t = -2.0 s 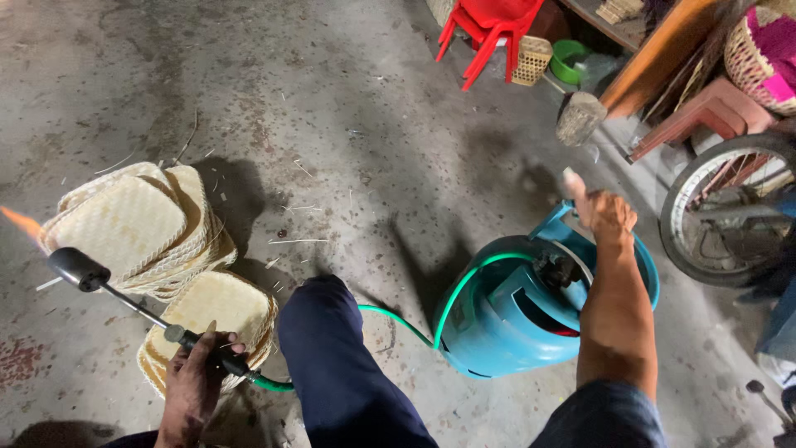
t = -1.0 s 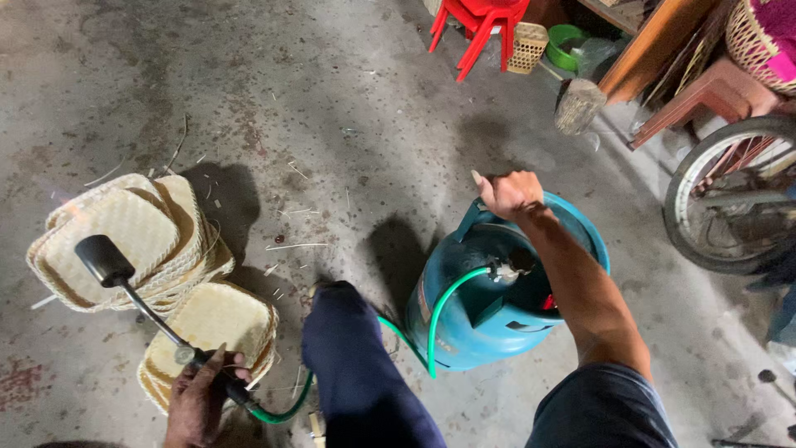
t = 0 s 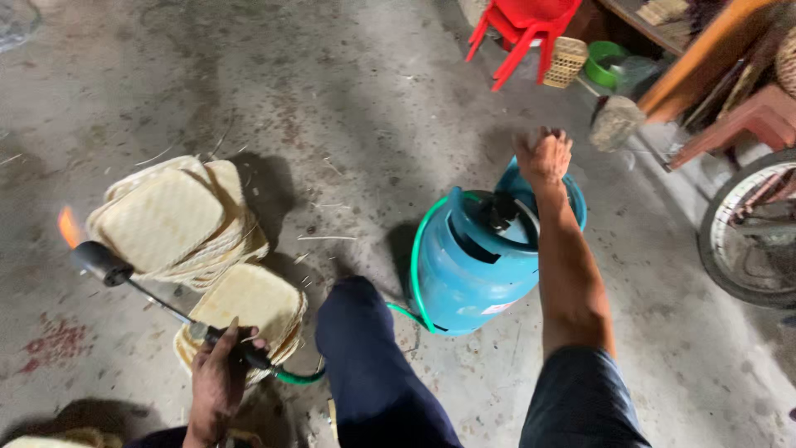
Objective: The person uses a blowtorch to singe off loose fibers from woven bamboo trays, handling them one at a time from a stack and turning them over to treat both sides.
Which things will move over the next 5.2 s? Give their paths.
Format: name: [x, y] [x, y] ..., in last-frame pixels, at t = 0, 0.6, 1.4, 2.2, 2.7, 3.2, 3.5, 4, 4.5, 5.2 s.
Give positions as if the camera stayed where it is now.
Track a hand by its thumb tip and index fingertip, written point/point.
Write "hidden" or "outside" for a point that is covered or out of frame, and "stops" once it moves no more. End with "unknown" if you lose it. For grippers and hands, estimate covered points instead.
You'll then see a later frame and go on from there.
gas blowtorch with green hose: [170, 309] [170, 316] [124, 167] outside [10, 308] [104, 294] [100, 298] [114, 278] [111, 285] [161, 284]
blue gas cylinder: [488, 259] [542, 255] stops
square woven bamboo tray: [249, 307] [249, 307] [249, 307] [249, 307] [249, 307] [249, 307] [249, 307] [259, 330] [262, 330] [224, 340]
left hand: [229, 332]/[242, 323] [247, 335]/[264, 331] outside outside outside [199, 436]/[182, 435] [256, 375]/[233, 380] [245, 368]/[243, 379] [260, 366]/[246, 383] [221, 381]/[225, 381]
right hand: [516, 135]/[536, 132] [268, 368]/[256, 331] [184, 227]/[203, 224] [74, 227]/[93, 226] [102, 307]/[128, 289] [181, 312]/[198, 294] [185, 307]/[197, 291] [190, 290]/[205, 278] [189, 297]/[204, 283] [226, 278]/[238, 277]

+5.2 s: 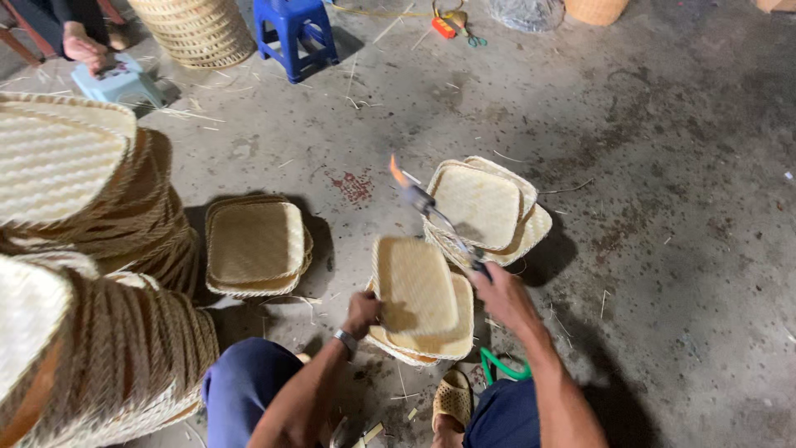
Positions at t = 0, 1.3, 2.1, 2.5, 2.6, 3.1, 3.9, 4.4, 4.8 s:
gas blowtorch with green hose: [449, 233] [450, 297] [491, 282] [494, 290] [490, 301] [472, 321] [450, 342] [451, 289] [481, 252]
square woven bamboo tray: [415, 286] [328, 283] [350, 275] [346, 262] [344, 257] [337, 251] [300, 231] [318, 236] [365, 285]
left hand: [385, 300]/[385, 302] [288, 303]/[287, 290] [296, 303]/[291, 282] [294, 300]/[297, 283] [294, 297]/[297, 282] [289, 296]/[294, 277] [278, 292]/[282, 276] [283, 295]/[285, 277] [322, 336]/[331, 328]
right hand: [477, 274]/[479, 280] [494, 348]/[509, 351] [525, 337]/[542, 348] [527, 344]/[552, 357] [525, 352]/[547, 362] [509, 371]/[528, 382] [489, 398]/[496, 406] [480, 354]/[485, 350] [454, 326]/[473, 337]

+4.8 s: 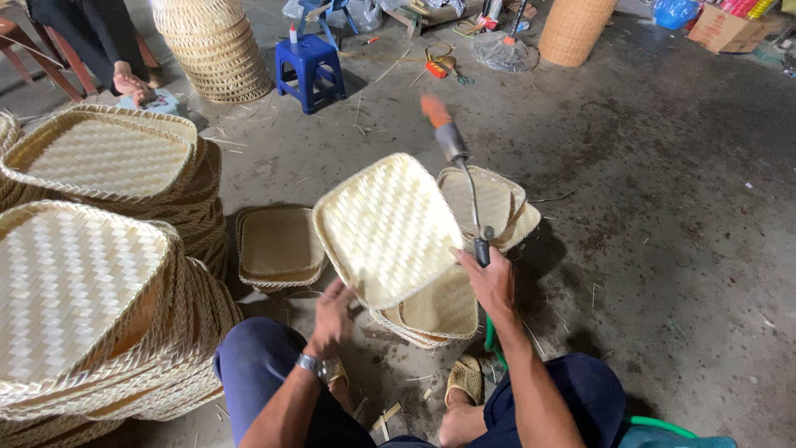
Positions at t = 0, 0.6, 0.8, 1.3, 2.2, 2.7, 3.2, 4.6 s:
gas blowtorch with green hose: [473, 197] [504, 208] [489, 216] [413, 260] [424, 282] [443, 272] [455, 259] [409, 245]
square woven bamboo tray: [388, 230] [430, 292] [424, 310] [384, 252] [315, 209] [319, 213] [323, 209] [367, 241]
left hand: [351, 284]/[358, 279] [357, 287]/[348, 271] [360, 291]/[370, 281] [334, 268]/[343, 261] [276, 252]/[283, 240] [278, 255]/[283, 247] [273, 246]/[282, 238] [314, 253]/[318, 249]
right hand: [457, 252]/[472, 264] [493, 267]/[502, 272] [486, 275]/[496, 282] [448, 302]/[454, 311] [454, 326]/[461, 331] [471, 309]/[481, 314] [482, 301]/[491, 304] [446, 280]/[452, 291]

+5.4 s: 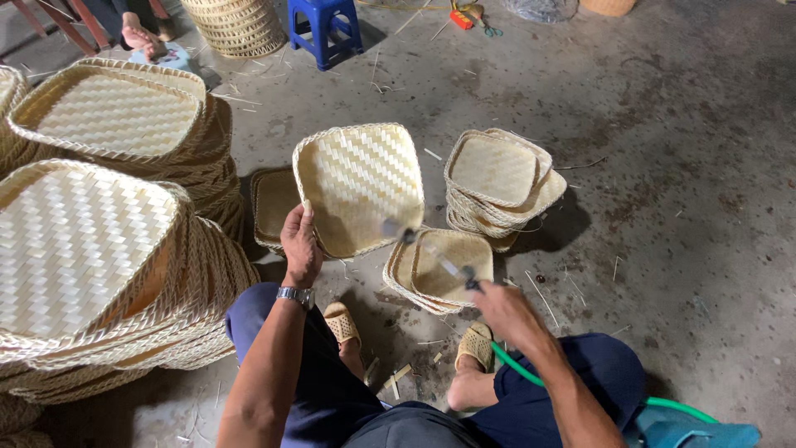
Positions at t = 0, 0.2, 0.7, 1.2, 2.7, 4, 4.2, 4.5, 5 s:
gas blowtorch with green hose: [438, 256] [444, 239] [438, 239] [474, 226] [430, 240] [478, 219] [481, 218] [439, 220] [429, 231]
square woven bamboo tray: [358, 189] [356, 192] [372, 204] [368, 207] [346, 227] [347, 217] [345, 215] [360, 216] [352, 189]
left hand: [306, 207]/[314, 204] [304, 212]/[308, 205] [320, 212]/[320, 203] [335, 185]/[336, 174] [330, 220]/[338, 208] [301, 212]/[308, 210] [289, 210]/[297, 209] [309, 214]/[315, 208] [304, 206]/[313, 200]
right hand: [470, 289]/[475, 301] [473, 275]/[480, 283] [474, 281]/[474, 288] [504, 271]/[510, 294] [467, 283]/[479, 304] [513, 257]/[525, 282] [517, 257]/[528, 282] [485, 264]/[488, 277] [466, 276]/[482, 294]

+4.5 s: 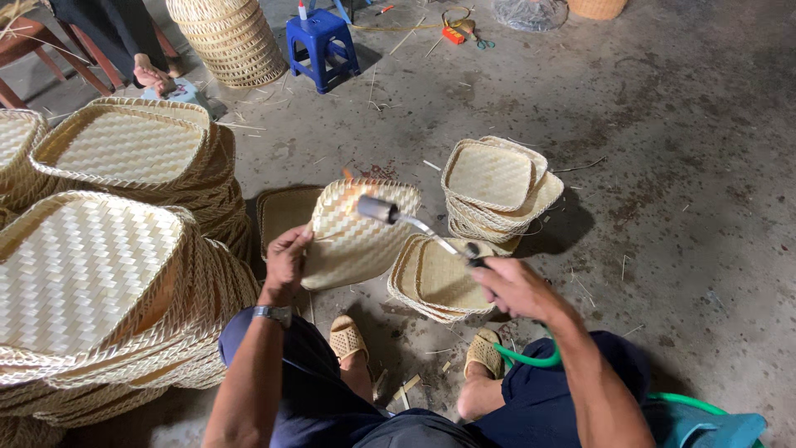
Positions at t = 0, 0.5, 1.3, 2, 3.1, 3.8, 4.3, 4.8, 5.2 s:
gas blowtorch with green hose: [430, 233] [421, 244] [450, 242] [469, 229] [473, 209] [473, 224] [460, 218] [414, 252] [441, 241]
square woven bamboo tray: [357, 233] [348, 207] [306, 189] [316, 191] [335, 217] [337, 215] [353, 225] [351, 213] [335, 209]
left hand: [307, 233]/[313, 228] [303, 226]/[312, 220] [256, 227]/[267, 213] [249, 210]/[261, 195] [263, 213]/[276, 207] [265, 211]/[276, 208] [300, 221]/[308, 219] [312, 222]/[323, 211] [286, 224]/[293, 207]
right hand: [477, 273]/[482, 286] [459, 287]/[477, 304] [488, 284]/[505, 306] [513, 272]/[526, 295] [512, 257]/[527, 280] [513, 260]/[526, 286] [494, 251]/[504, 274] [459, 278]/[480, 296] [479, 274]/[495, 292]

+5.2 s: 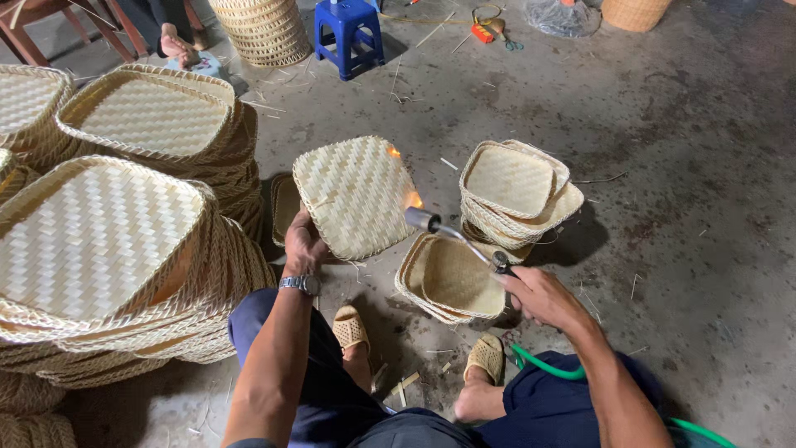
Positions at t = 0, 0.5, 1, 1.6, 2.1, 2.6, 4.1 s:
gas blowtorch with green hose: [463, 240] [501, 206] [488, 191] [479, 169] [470, 177] [470, 174] [446, 211]
square woven bamboo tray: [356, 197] [343, 206] [321, 194] [324, 193] [327, 197] [312, 196] [312, 196]
square woven bamboo tray: [464, 276] [464, 276] [464, 276] [464, 276] [464, 276] [464, 276] [408, 212]
left hand: [306, 206]/[314, 190] [361, 232]/[365, 230] [346, 247]/[329, 236] [317, 211]/[287, 248] [334, 219]/[314, 241] [407, 253]/[391, 245] [385, 245]/[384, 239]
right hand: [499, 277]/[513, 297] [525, 251]/[526, 268] [514, 230]/[519, 250] [500, 210]/[502, 227] [490, 212]/[495, 231] [491, 210]/[495, 227] [479, 245]/[484, 254]

